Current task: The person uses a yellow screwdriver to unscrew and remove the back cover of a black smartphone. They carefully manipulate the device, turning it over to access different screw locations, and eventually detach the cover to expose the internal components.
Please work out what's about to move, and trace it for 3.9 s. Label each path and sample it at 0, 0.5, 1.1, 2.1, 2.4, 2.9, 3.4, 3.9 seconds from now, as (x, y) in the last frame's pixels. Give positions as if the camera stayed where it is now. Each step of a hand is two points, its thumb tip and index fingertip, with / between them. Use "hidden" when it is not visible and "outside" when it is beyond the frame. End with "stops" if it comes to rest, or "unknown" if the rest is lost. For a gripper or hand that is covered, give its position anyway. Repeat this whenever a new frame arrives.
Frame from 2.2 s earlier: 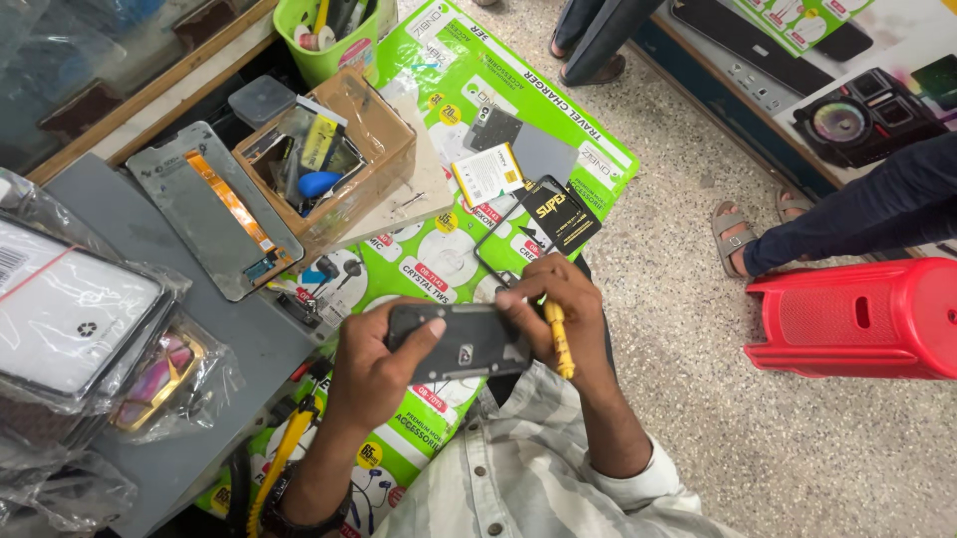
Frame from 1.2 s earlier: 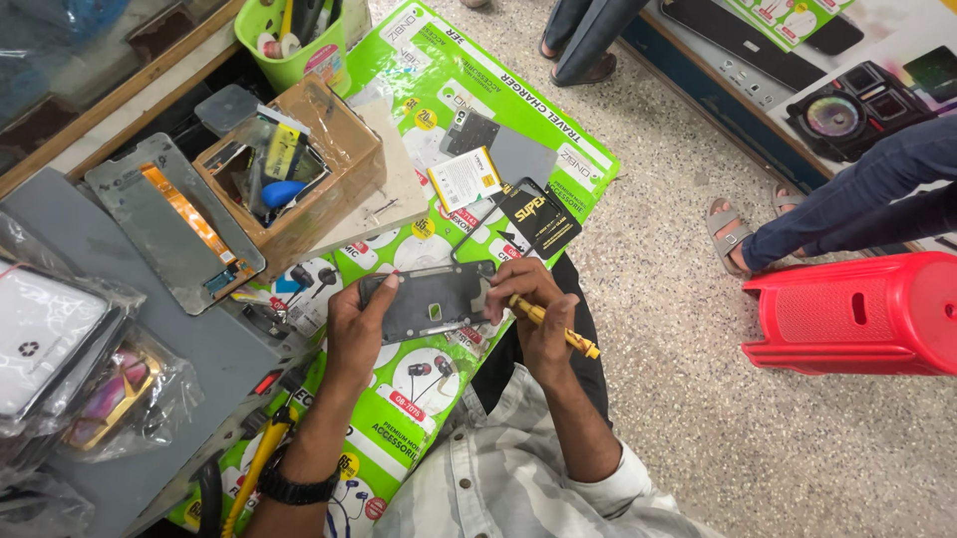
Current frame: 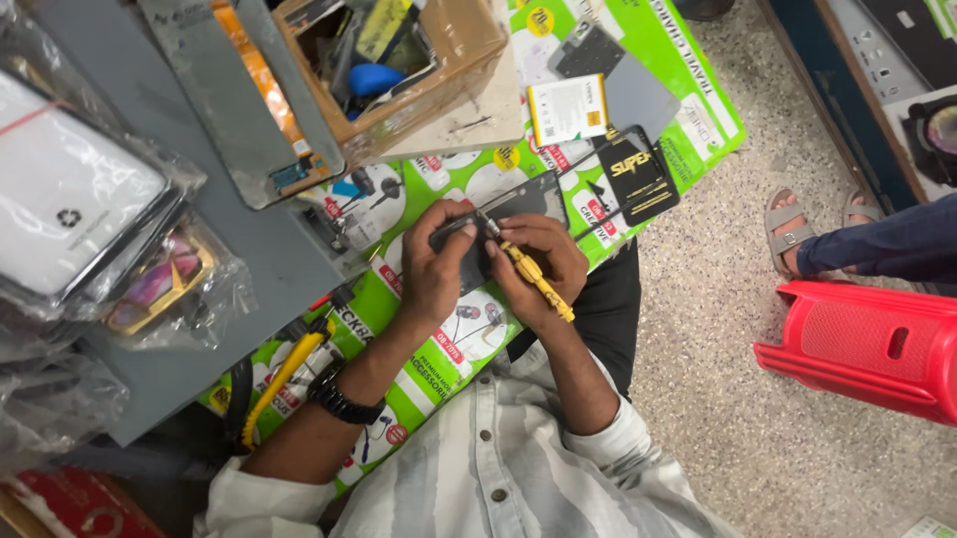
black smartphone frame: (501, 227) (499, 226) (503, 233) (477, 277) stops
yellow screwdriver: (531, 272) (529, 276) (523, 281) (558, 339) (573, 351) (554, 363) stops
left hand: (469, 227)/(474, 224) (468, 234)/(471, 229) (477, 239)/(478, 247) (470, 247)/(451, 207) (469, 237)/(449, 201) (468, 233)/(452, 202) (466, 237)/(450, 212) (464, 241)/(448, 212)
right hand: (494, 247)/(513, 237) (488, 252)/(508, 241) (483, 256)/(504, 245) (525, 315)/(536, 307) (532, 318)/(548, 317) (518, 326)/(532, 326) stops

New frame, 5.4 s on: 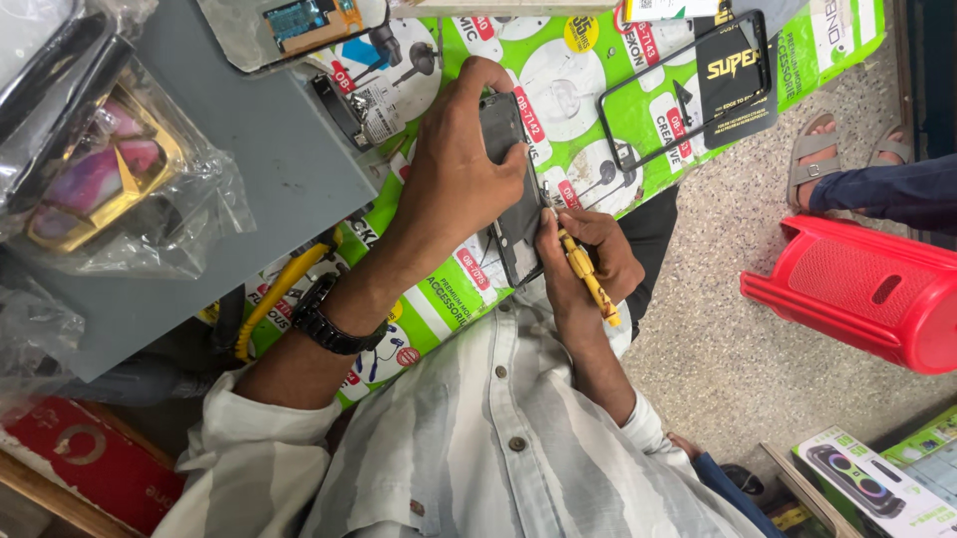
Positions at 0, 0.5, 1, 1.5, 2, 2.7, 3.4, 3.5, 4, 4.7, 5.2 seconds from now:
black smartphone frame: (511, 188) (511, 189) (515, 181) (517, 167) (510, 164) (504, 168) (507, 171) (507, 172) (511, 187) (514, 195) (513, 196)
yellow screwdriver: (583, 265) (584, 247) (601, 257) (596, 268) (583, 253) (573, 233) (580, 260) (582, 262) (572, 252) (575, 251) (601, 245)
left hand: (519, 148)/(502, 86) (518, 146)/(497, 81) (522, 137)/(502, 77) (529, 134)/(505, 81) (521, 126)/(504, 83) (518, 131)/(507, 77) (520, 134)/(514, 78) (519, 134)/(513, 76) (521, 146)/(515, 87) (526, 154)/(520, 98) (524, 152)/(516, 102)
right hand: (548, 215)/(567, 223) (544, 187)/(560, 189) (561, 190)/(582, 192) (559, 218)/(580, 221) (547, 207)/(568, 209) (541, 180)/(561, 184) (546, 210)/(566, 216) (547, 210)/(567, 217) (538, 205)/(557, 210) (541, 196)/(561, 204) (562, 186)/(583, 195)

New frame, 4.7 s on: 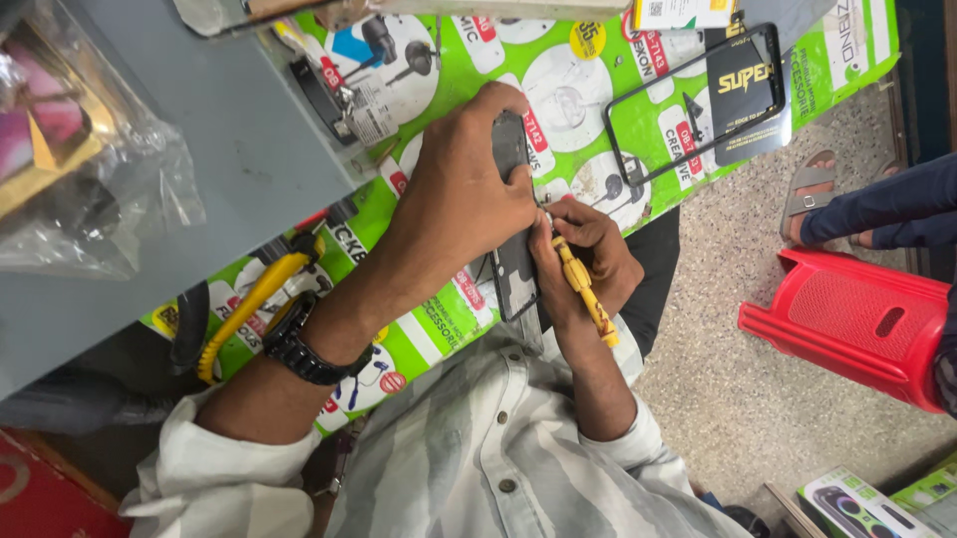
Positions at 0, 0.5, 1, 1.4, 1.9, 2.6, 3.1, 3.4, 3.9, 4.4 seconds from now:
black smartphone frame: (511, 215) (510, 216) (511, 198) stops
yellow screwdriver: (579, 278) (608, 271) (602, 280) (594, 280) (589, 278) (588, 281) (590, 268) (589, 259) (586, 250) (586, 251)
left hand: (525, 170)/(519, 108) (523, 168)/(514, 112) (525, 149)/(496, 50) (526, 150)/(510, 66) (522, 144)/(512, 83) (522, 146)/(508, 96) (522, 144)/(502, 108) (520, 147)/(496, 112) stops
right hand: (541, 217)/(563, 227) (565, 207)/(588, 216) (553, 224)/(574, 224) (547, 219)/(572, 224) (546, 219)/(567, 224) (547, 220)/(569, 229) (548, 212)/(566, 212) (544, 201)/(564, 205) (542, 194)/(561, 201) (544, 190)/(564, 197)

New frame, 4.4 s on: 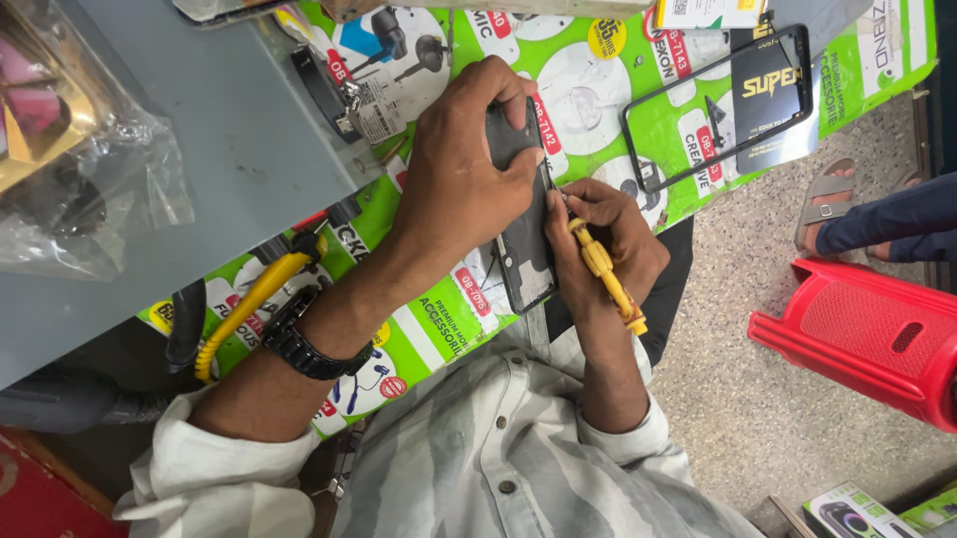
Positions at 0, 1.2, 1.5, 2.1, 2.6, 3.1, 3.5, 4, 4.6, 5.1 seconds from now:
black smartphone frame: (522, 203) (580, 237) (661, 331) (681, 354) (749, 310) (738, 338) (740, 362) (734, 361) (751, 341) (748, 340)
yellow screwdriver: (600, 262) (874, 325) (903, 354) (917, 382) outside (700, 434) (658, 450) (640, 433) (783, 415) (773, 431)
left hand: (530, 152)/(507, 115) (483, 199)/(436, 159) (594, 382)/(585, 362) (676, 384)/(665, 323) (607, 343)/(609, 313) (588, 359)/(665, 288) (521, 436)/(656, 317) (522, 445)/(650, 313) (646, 372)/(665, 288) (644, 370)/(672, 284)
right hand: (557, 198)/(578, 206) (813, 262)/(745, 184) (777, 243)/(789, 207) (798, 273)/(814, 268) outside (633, 384)/(672, 371) (609, 413)/(643, 392) (592, 406)/(632, 383) (754, 359)/(826, 377) (751, 356)/(807, 376)

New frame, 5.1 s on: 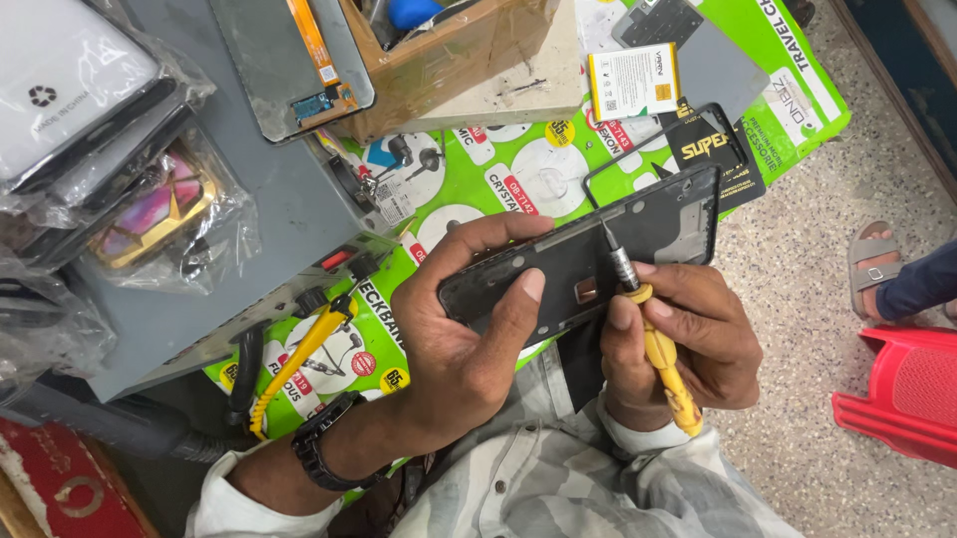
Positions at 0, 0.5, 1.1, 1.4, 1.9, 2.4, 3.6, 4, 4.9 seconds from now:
black smartphone frame: (583, 257) (581, 255) (577, 251) (583, 251) (584, 254) (588, 256) (514, 264) (510, 253) (509, 264)
yellow screwdriver: (658, 344) (661, 341) (652, 337) (648, 341) (628, 356) (631, 361) (613, 304) (610, 304) (603, 322)
left hand: (533, 280)/(540, 235) (535, 281)/(542, 235) (538, 279)/(536, 227) (544, 282)/(542, 233) (550, 287)/(545, 234) (546, 287)/(549, 236) (517, 217)/(490, 186) (512, 219)/(488, 188) (508, 215)/(493, 202)
right hand: (631, 296)/(667, 302) (634, 299)/(675, 305) (622, 290)/(644, 290) (619, 299)/(649, 302) (591, 319)/(625, 314) (600, 332)/(643, 332) (579, 276)/(599, 274) (580, 276)/(603, 278) (575, 289)/(596, 293)

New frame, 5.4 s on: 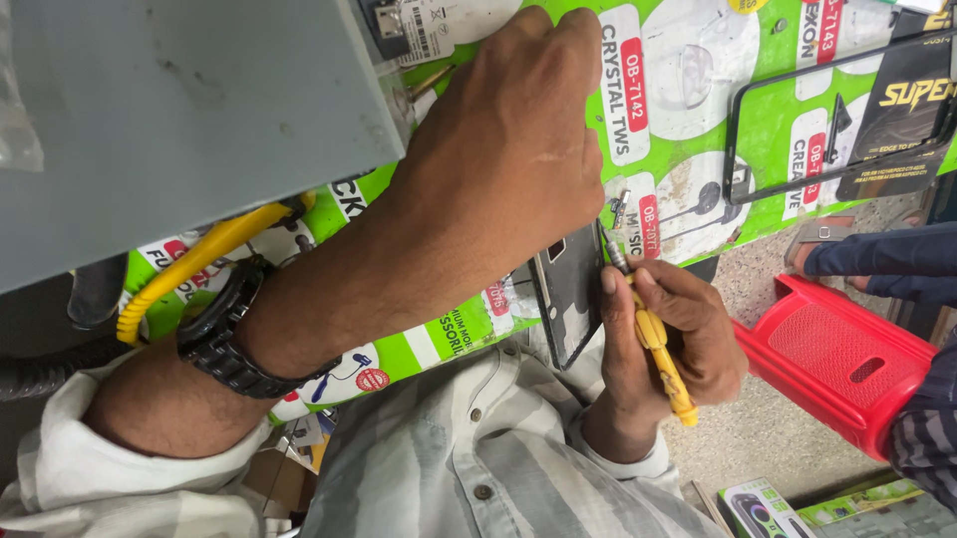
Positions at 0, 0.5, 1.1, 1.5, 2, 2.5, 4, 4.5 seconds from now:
black smartphone frame: (567, 236) (561, 234) (559, 238) (560, 237) (563, 237) (562, 240) (550, 266) (551, 267)
yellow screwdriver: (650, 330) (640, 311) (645, 289) (660, 304) (657, 304) (657, 311) (630, 344) (624, 349)
left hand: (565, 121)/(566, 77) (567, 121)/(565, 69) (569, 126)/(559, 90) (568, 126)/(559, 91) (570, 130)/(564, 87) (575, 134)/(567, 88) (567, 150)/(565, 116) (568, 154)/(563, 131)
right hand: (616, 266)/(642, 279) (604, 250)/(634, 268) (612, 228)/(638, 244) (621, 238)/(651, 238) (622, 232)/(649, 243) (622, 238)/(652, 253) (590, 275)/(627, 291) (587, 277)/(618, 293)

